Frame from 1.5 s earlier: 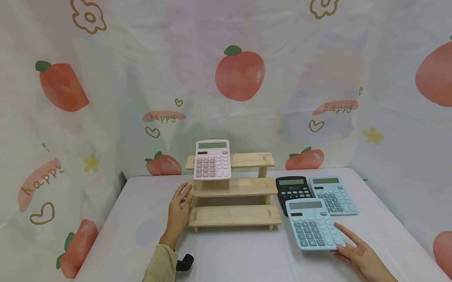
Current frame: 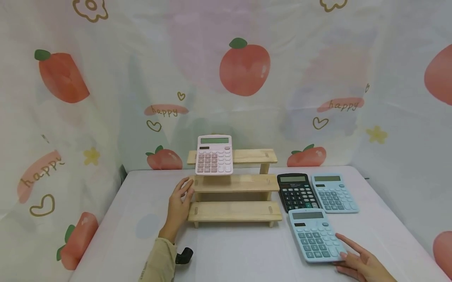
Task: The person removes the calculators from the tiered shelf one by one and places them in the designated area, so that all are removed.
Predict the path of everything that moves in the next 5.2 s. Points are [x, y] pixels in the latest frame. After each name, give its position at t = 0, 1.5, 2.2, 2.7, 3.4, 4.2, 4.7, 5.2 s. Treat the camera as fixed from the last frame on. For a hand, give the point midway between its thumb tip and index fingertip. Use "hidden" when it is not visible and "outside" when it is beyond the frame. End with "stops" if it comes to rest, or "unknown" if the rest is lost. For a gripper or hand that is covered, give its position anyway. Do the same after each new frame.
right hand: [344, 241] [351, 236] [318, 199] [288, 183] [260, 170] [240, 161] stops

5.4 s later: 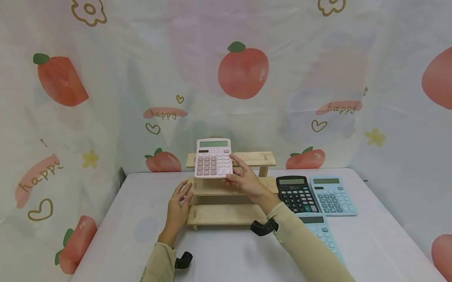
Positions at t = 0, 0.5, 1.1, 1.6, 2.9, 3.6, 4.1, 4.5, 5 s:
pink calculator: [213, 158] [217, 160] [220, 162] [225, 167] [244, 179] [259, 185] [271, 192] [282, 197] [298, 202]
right hand: [237, 164] [240, 166] [244, 169] [249, 173] [270, 186] [286, 193] [299, 200] [310, 204] [326, 208]

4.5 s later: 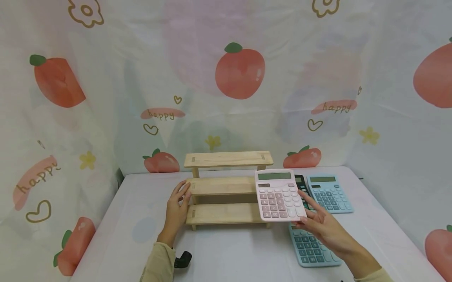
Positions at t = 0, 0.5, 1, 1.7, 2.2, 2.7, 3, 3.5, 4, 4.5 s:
pink calculator: [280, 195] [295, 200] [312, 203] [335, 208] [340, 211] [347, 214] [352, 217] [355, 224] [353, 229] [355, 231]
right hand: [307, 202] [323, 206] [340, 210] [365, 219] [372, 222] [379, 225] [383, 229] [389, 234] [388, 237] [385, 237]

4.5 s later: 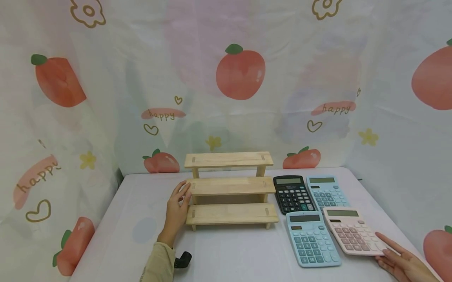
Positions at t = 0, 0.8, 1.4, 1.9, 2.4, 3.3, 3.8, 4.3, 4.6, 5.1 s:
right hand: [384, 238] [385, 237] [388, 234] [380, 223] [369, 216] [342, 206] [328, 198] [313, 189] [304, 186] [291, 177]

